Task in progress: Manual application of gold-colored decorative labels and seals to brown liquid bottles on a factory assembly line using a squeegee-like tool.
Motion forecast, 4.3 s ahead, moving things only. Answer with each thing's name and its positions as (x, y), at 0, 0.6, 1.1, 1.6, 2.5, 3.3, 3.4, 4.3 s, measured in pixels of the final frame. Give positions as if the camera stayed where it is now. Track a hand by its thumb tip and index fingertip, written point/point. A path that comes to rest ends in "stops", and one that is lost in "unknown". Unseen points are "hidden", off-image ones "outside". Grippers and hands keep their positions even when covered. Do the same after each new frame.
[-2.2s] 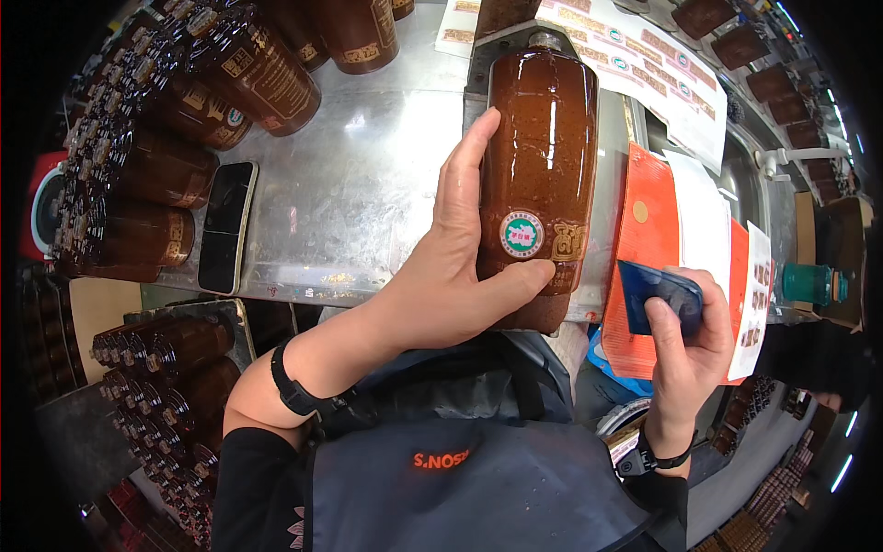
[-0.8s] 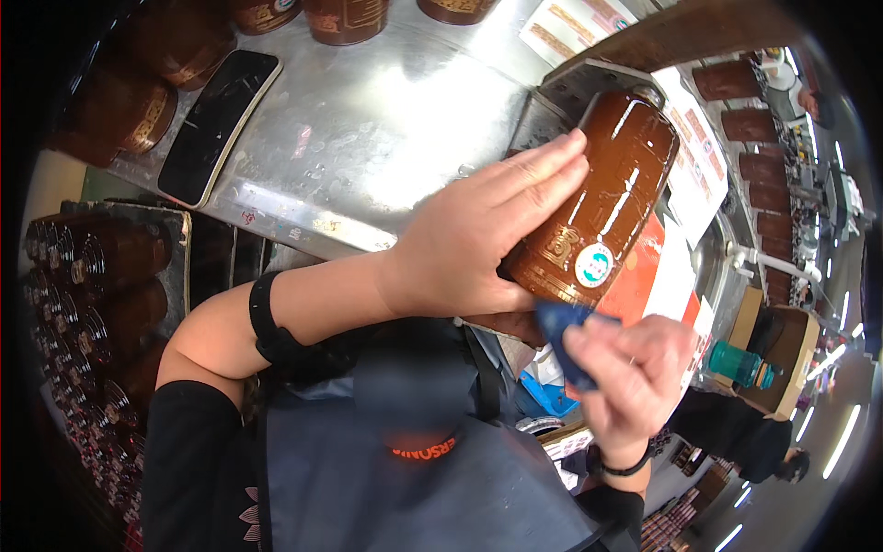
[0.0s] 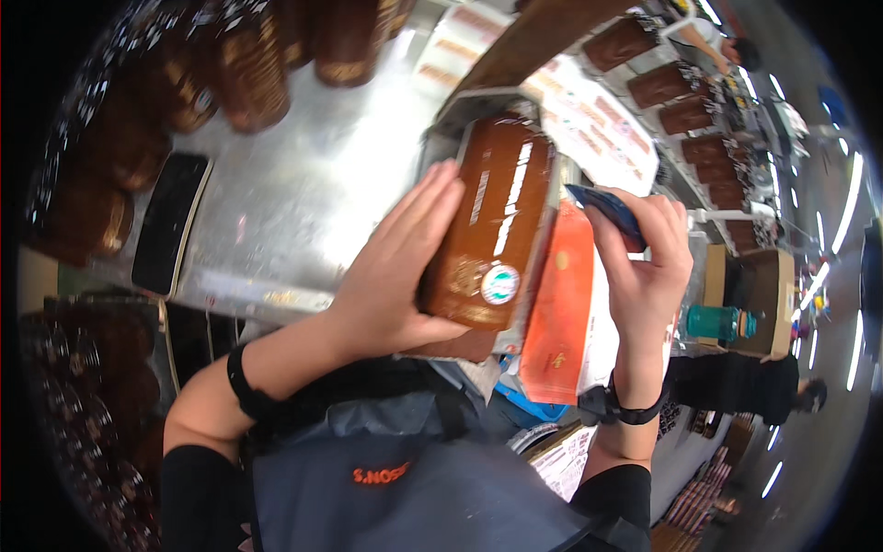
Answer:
blue squeegee: (607, 214) (664, 268) (631, 272) (636, 264) hidden hidden hidden (647, 249)
white cover sheet: (600, 324) (600, 324) (609, 303) (615, 308) (583, 359) (590, 377) (591, 379) (582, 390)
gold text-panel decal: hidden hidden hidden hidden (608, 357) (630, 419) (637, 419) hidden
left hand: (465, 319)/(466, 182) (453, 327)/(507, 246) (443, 306)/(452, 209) (447, 308)/(457, 216) (472, 398)/(503, 339) (530, 393)/(569, 369) (532, 395)/(570, 370) (465, 313)/(516, 253)
right hand: (563, 252)/(569, 222) (675, 253)/(665, 245) (624, 233)/(615, 225) (623, 235)/(619, 228) (570, 412)/(596, 382) (643, 431)/(648, 424) (656, 431)/(661, 423) (643, 227)/(646, 227)

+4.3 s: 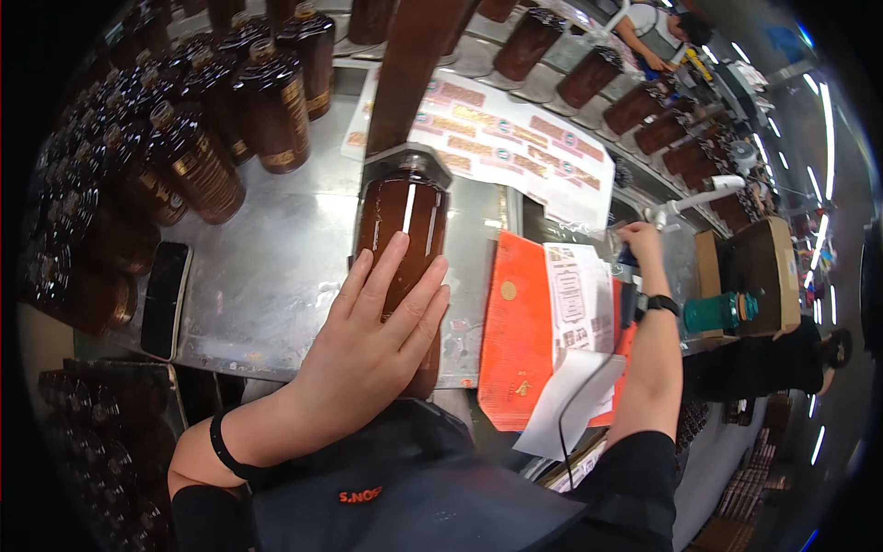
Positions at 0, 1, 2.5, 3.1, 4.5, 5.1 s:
brown glass bottle: (402, 255) (413, 270) (418, 261) (418, 266) (413, 266) (401, 265)
blue squeegee: (628, 254) (498, 235) (487, 297) (490, 253) (489, 279) (472, 282)
gold text-panel decal: hidden (430, 256) (431, 251) (429, 262) (426, 258) (403, 260)
left hand: (409, 352)/(437, 290) (424, 308)/(368, 205) (426, 295)/(367, 206) (400, 180)/(405, 172) (406, 257)/(407, 209) (412, 292)/(401, 213)
right hand: (618, 233)/(623, 232) (429, 203)/(433, 198) (426, 255)/(451, 185) (443, 190)/(452, 172) (439, 225)/(446, 193) (422, 227)/(426, 188)

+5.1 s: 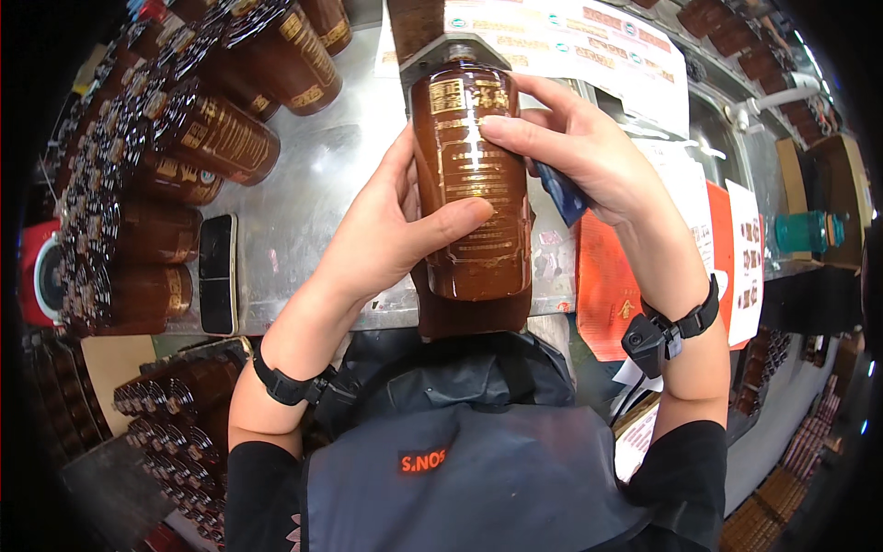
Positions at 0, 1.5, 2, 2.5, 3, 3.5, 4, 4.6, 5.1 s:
blue squeegee: (561, 190) (583, 87) (444, 88) (494, 117) (512, 227) (492, 290) (526, 8) (476, 142) (551, 47)
gold text-panel decal: (473, 172) (497, 173) (488, 203) (486, 192) (496, 175) (502, 174) (504, 174) (494, 184) (463, 178)
left hand: (491, 209)/(461, 120) (496, 259)/(429, 135) (485, 313)/(432, 143) (483, 298)/(423, 143) (489, 289)/(424, 136) (490, 296)/(416, 142) (497, 291)/(425, 138) (484, 287)/(425, 142) (465, 286)/(439, 150)
right hand: (490, 129)/(485, 89) (582, 80)/(568, 45) (468, 74)/(450, 34) (536, 82)/(527, 59) (551, 250)/(524, 236) (536, 275)/(499, 254) (520, 88)/(480, 53) (516, 178)/(490, 154) (544, 114)/(523, 90)

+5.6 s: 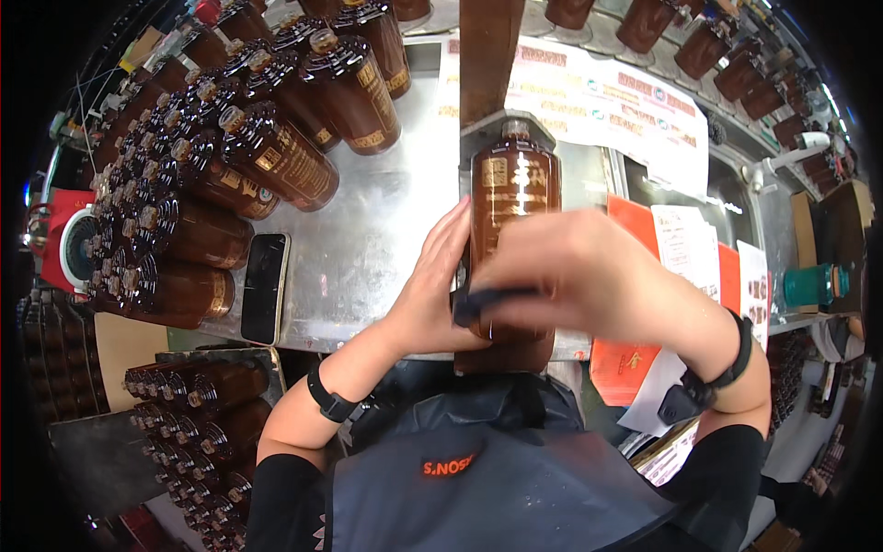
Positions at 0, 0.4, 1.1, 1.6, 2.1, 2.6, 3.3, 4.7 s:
brown glass bottle: (515, 228) (505, 237) (499, 240) (508, 238) (524, 239) stops
blue squeegee: (494, 304) (630, 84) (758, 304) (765, 276) (723, 249) (591, 238) (579, 235) (577, 236)
gold text-panel decal: (508, 210) (501, 236) hidden hidden hidden hidden hidden hidden
gold large-character decal: hidden hidden hidden hidden (695, 212) (545, 228) (540, 218) (539, 220)
left hand: (502, 319)/(494, 215) (497, 332)/(469, 213) (495, 321)/(459, 229) (503, 330)/(527, 260) (531, 323)/(478, 201) (537, 337)/(476, 187) (535, 271)/(471, 165) (535, 271)/(473, 167)
right hand: (531, 198)/(521, 173) (627, 104)/(633, 80) (744, 279)/(754, 264) (748, 257)/(747, 247) (711, 201)/(706, 191) (554, 185)/(547, 172) (542, 184)/(537, 166) (539, 184)/(532, 166)

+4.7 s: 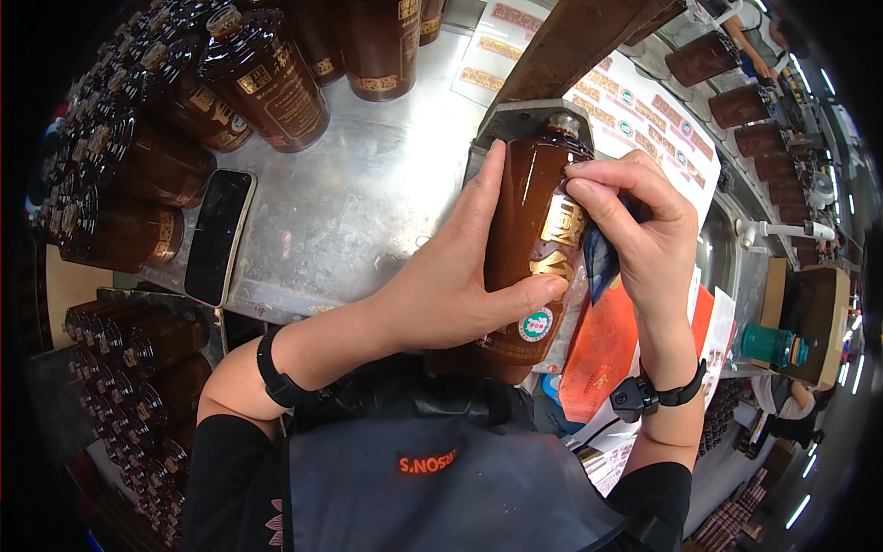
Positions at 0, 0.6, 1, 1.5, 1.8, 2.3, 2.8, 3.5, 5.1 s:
blue squeegee: (600, 262) (627, 259) (609, 263) (606, 265) (621, 237) (610, 183) (650, 226) (576, 313) (572, 272)
gold large-character decal: (561, 232) (559, 235) (552, 235) (549, 235) (547, 235) (546, 234) (565, 230) (571, 224) (544, 217)
left hand: (539, 284)/(499, 148) (554, 205)/(526, 132) (560, 177)/(542, 131) (560, 176)/(546, 138) (554, 179)/(537, 137) (502, 247)/(485, 137) (473, 377)/(489, 183) (492, 331)/(498, 183) (483, 332)/(500, 185)
right hand: (574, 194)/(573, 173) (607, 175)/(609, 142) (585, 181)/(586, 149) (579, 188)/(578, 155) (628, 162)/(604, 147) (626, 180)/(628, 141) (619, 252)/(628, 224) (610, 249)/(611, 224) (610, 252)/(607, 226)

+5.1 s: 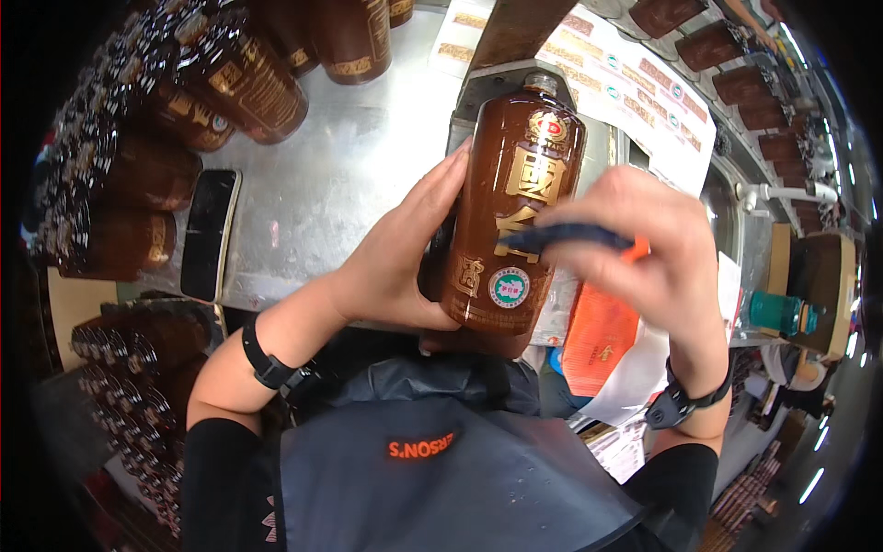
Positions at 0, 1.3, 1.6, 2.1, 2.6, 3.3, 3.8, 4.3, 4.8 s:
blue squeegee: (566, 237) (593, 241) (640, 119) (650, 302) (615, 345) (632, 332) (630, 305) (620, 290) (603, 290)
gold large-character decal: (534, 184) (568, 191) (561, 193) (532, 191) (526, 191) (541, 190) (543, 192) (524, 185) (521, 180)
left hand: (480, 307)/(484, 154) (489, 316)/(485, 169) (485, 313)/(485, 160) (468, 326)/(481, 160) (487, 345)/(523, 263) (495, 325)/(521, 242) (490, 326)/(522, 246) (480, 318)/(503, 240) (491, 326)/(515, 246)
right hand: (604, 215)/(599, 187) (637, 144)/(630, 116) (617, 153)/(620, 123) (673, 279)/(637, 286) (608, 363)/(607, 325) (647, 331)/(621, 308) (649, 297)/(622, 279) (645, 280)/(616, 262) (623, 273)/(596, 250)

